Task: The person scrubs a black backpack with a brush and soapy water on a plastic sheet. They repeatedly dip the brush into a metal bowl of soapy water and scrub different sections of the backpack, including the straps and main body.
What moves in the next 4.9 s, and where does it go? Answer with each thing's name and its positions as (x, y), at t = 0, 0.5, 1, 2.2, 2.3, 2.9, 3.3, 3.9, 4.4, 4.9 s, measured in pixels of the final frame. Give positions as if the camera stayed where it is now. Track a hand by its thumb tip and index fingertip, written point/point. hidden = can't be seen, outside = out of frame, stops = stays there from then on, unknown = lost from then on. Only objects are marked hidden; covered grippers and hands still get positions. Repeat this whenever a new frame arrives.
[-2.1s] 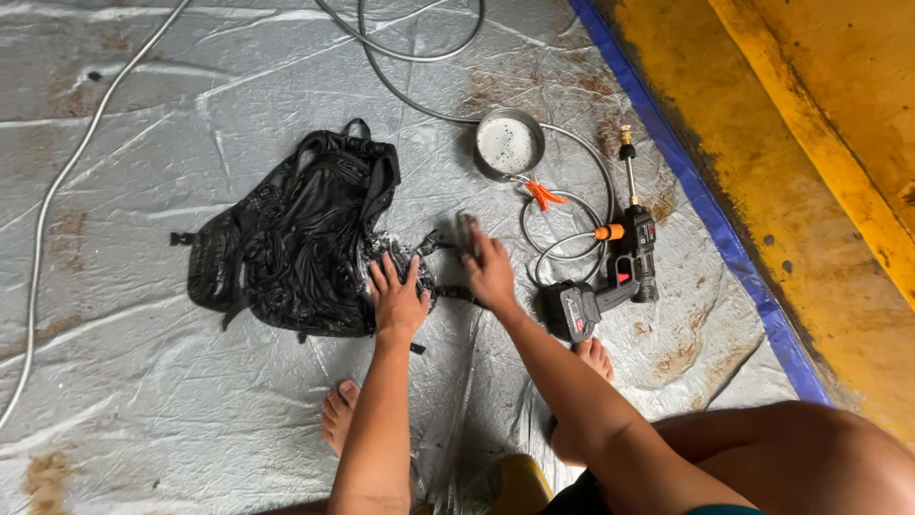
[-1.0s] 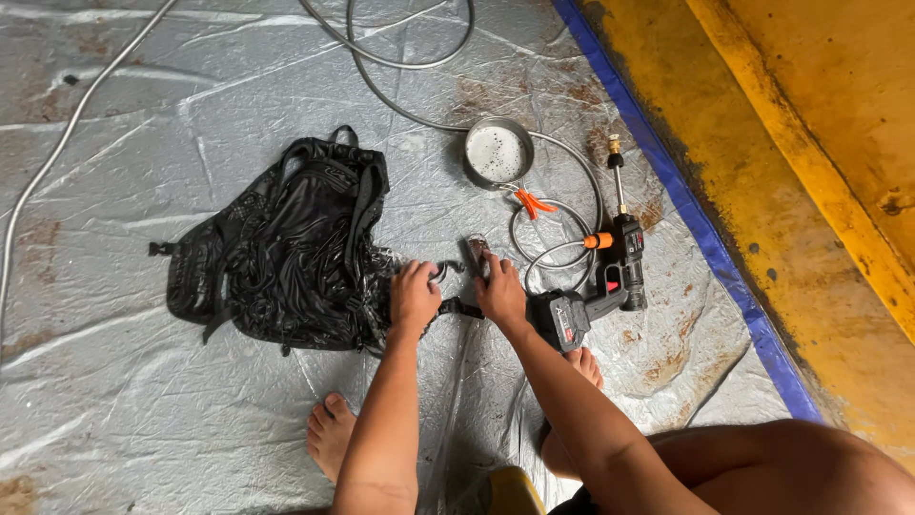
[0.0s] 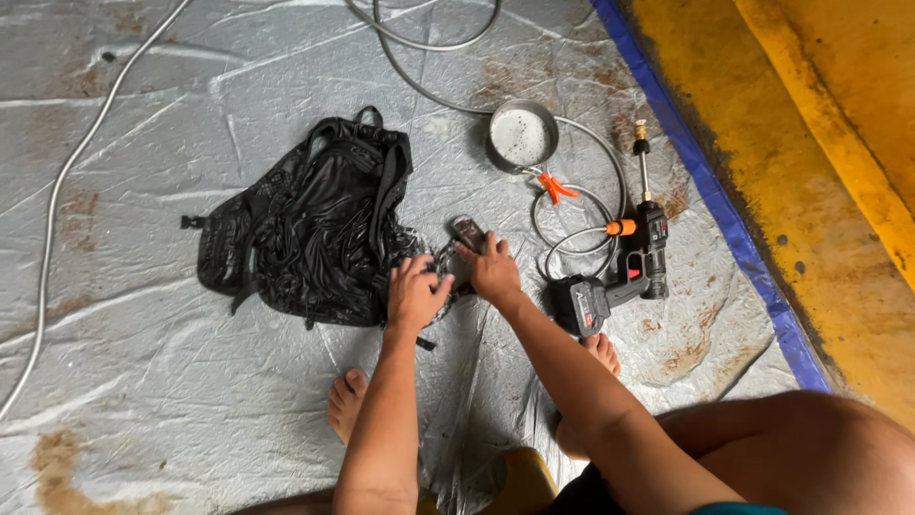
dark scrub brush: (470, 236) (451, 248) (461, 247) (448, 271) (460, 263) (477, 248) (454, 269) (468, 250) (462, 260) (444, 290)
left hand: (452, 277)/(433, 290) (445, 295)/(439, 262) (434, 300)/(431, 278) (433, 309)/(435, 281) (433, 310)/(435, 279) (432, 310)/(436, 277) (432, 308)/(436, 279) (425, 312)/(422, 288) (431, 329)/(431, 286) (429, 338)/(428, 299)
right hand: (475, 266)/(456, 247) (457, 272)/(448, 241) (470, 271)/(460, 242) (457, 293)/(440, 271) (465, 290)/(456, 259) (484, 275)/(475, 246) (471, 288)/(447, 269) (484, 273)/(462, 247) (470, 282)/(458, 254) (461, 305)/(433, 288)

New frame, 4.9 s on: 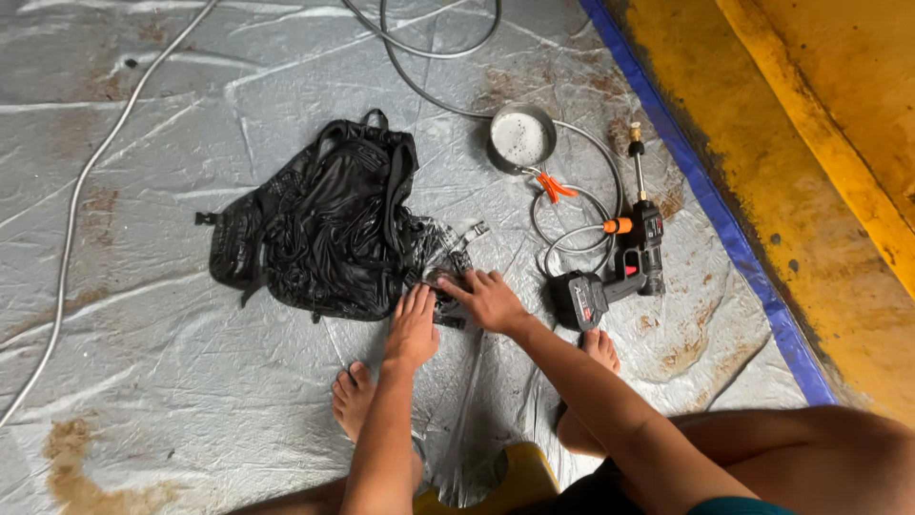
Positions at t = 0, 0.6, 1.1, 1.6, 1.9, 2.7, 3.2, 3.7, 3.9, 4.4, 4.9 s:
dark scrub brush: (448, 282) (453, 277) (455, 263) (474, 244) (469, 252) (482, 240) (478, 240) (447, 265) (480, 240) (495, 265) (506, 277)
left hand: (433, 330)/(432, 293) (433, 329)/(432, 293) (437, 333)/(431, 287) (440, 332)/(433, 288) (440, 332)/(433, 287) (440, 329)/(434, 286) (440, 332)/(433, 286) (439, 332)/(433, 288) (440, 330)/(432, 286) (429, 292)/(430, 280) (425, 257)/(422, 248)
right hand: (464, 296)/(437, 280) (472, 293)/(439, 275) (474, 284)/(446, 263) (482, 269)/(464, 243) (481, 272)/(460, 249) (485, 259)/(474, 238) (482, 262)/(473, 238) (461, 279)/(436, 262) (484, 262)/(476, 236) (469, 293)/(473, 274) (435, 298)/(434, 281)

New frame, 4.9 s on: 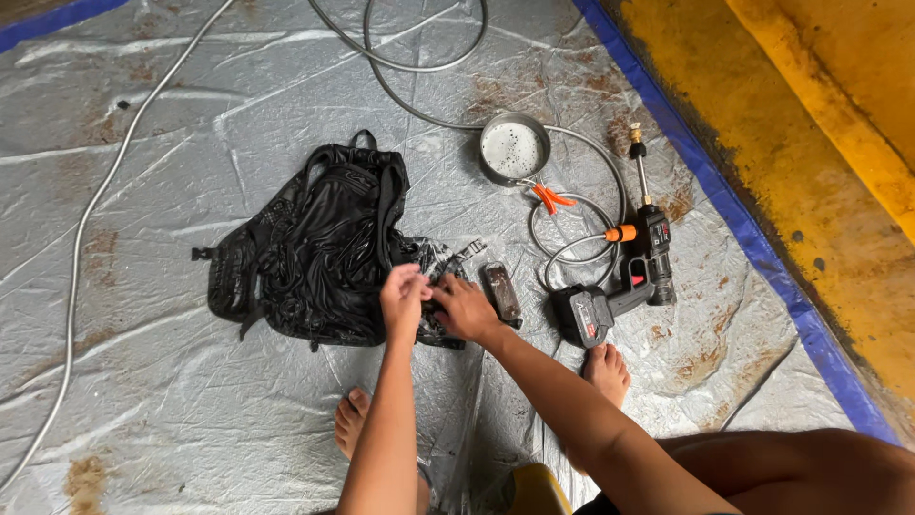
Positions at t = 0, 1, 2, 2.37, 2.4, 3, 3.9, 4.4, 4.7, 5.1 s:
dark scrub brush: (502, 293) (502, 293) (496, 277) (455, 292) (455, 293) (482, 269) (489, 257) (496, 245) (490, 247) (509, 232)
left hand: (422, 278)/(419, 268) (457, 287)/(459, 260) (449, 318)/(444, 288) (451, 331)/(443, 297) (450, 332)/(443, 298) (454, 332)/(445, 292) (483, 320)/(474, 268) stops
right hand: (436, 318)/(433, 301) (481, 245)/(481, 243) (487, 291)/(496, 268) (460, 307)/(455, 283) (456, 312)/(449, 288) (479, 290)/(478, 262) (500, 272)/(489, 248) (501, 264)/(485, 242) (499, 260)/(478, 240) (510, 250)/(494, 226)

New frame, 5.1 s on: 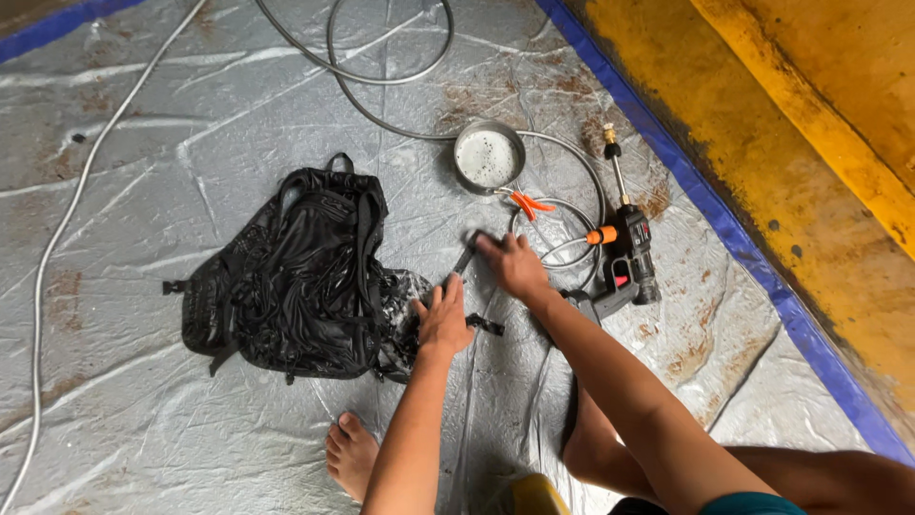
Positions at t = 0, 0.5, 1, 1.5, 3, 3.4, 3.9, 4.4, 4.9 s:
dark scrub brush: (489, 243) (491, 243) (492, 240) (485, 242) (470, 257) (451, 261) (483, 235) (496, 241) (468, 270)
left hand: (472, 328)/(460, 283) (472, 330)/(459, 283) (471, 328)/(460, 282) (472, 329)/(460, 282) (472, 328)/(461, 283) (473, 328)/(462, 281) (470, 327)/(460, 281) (473, 333)/(456, 283) (449, 340)/(442, 315)
right hand: (491, 261)/(474, 237) (493, 264)/(481, 240) (495, 261)/(481, 237) (494, 263)/(478, 243) (481, 269)/(464, 260) (455, 280)/(455, 252) (479, 252)/(492, 231) (492, 259)/(510, 242) (468, 291)/(460, 263)

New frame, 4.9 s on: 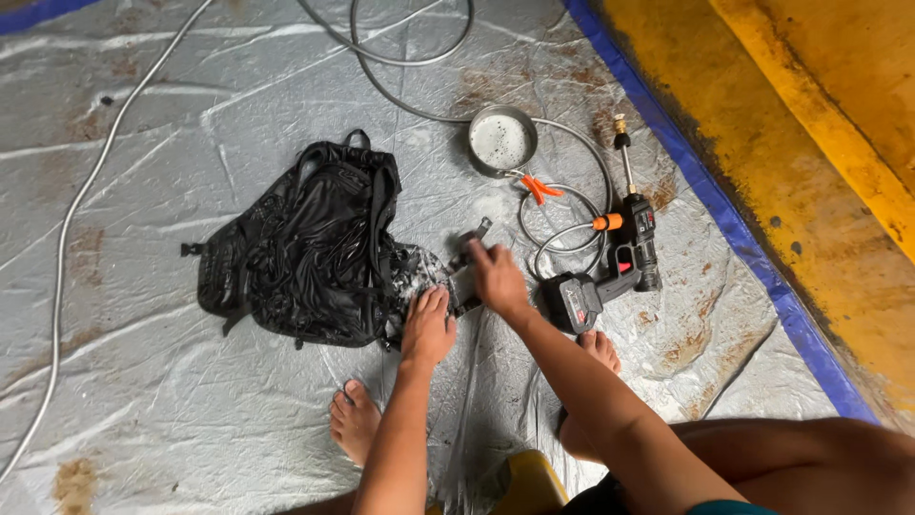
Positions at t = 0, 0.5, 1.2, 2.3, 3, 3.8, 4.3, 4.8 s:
dark scrub brush: (475, 249) (456, 272) (501, 226) (464, 281) (471, 281) (481, 259) (505, 154) (476, 239)
left hand: (453, 316)/(447, 293) (449, 322)/(446, 292) (455, 322)/(448, 292) (442, 311)/(431, 287) (443, 312)/(430, 284) (454, 313)/(452, 281) (474, 306)/(477, 262) (471, 314)/(470, 278)
right hand: (474, 269)/(468, 242) (467, 284)/(446, 271) (499, 240)/(522, 207) (465, 298)/(460, 272) (572, 340)/(566, 320) (478, 274)/(479, 249) (497, 167)/(501, 150) (472, 257)/(473, 232)

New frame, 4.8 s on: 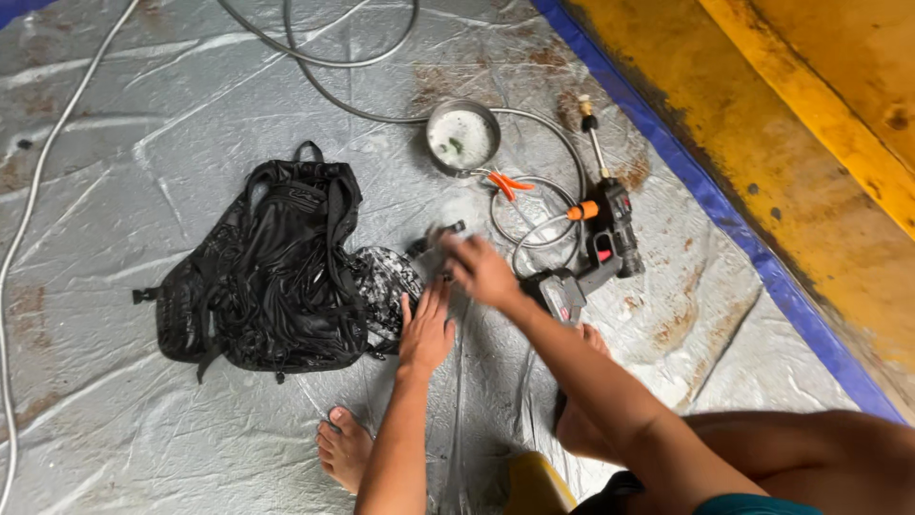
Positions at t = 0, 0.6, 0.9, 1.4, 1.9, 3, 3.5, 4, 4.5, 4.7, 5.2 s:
dark scrub brush: (448, 245) (452, 274) (472, 260) (458, 264) (440, 284) (447, 283) (445, 290) (464, 279) (473, 254) (475, 256) (461, 254)
left hand: (453, 321)/(448, 284) (453, 329)/(447, 286) (452, 326)/(449, 282) (454, 332)/(448, 286) (446, 337)/(436, 303) (434, 338)/(429, 303) (440, 340)/(432, 305) (441, 339)/(431, 303) (459, 335)/(454, 285) (461, 336)/(452, 285) (460, 339)/(445, 290)
right hand: (446, 265)/(444, 238) (460, 293)/(444, 271) (476, 281)/(467, 256) (463, 284)/(450, 255) (446, 305)/(433, 281) (456, 301)/(442, 278) (452, 307)/(436, 286) (467, 297)/(458, 270) (474, 273)/(473, 246) (479, 275)/(473, 248) (462, 275)/(451, 246)

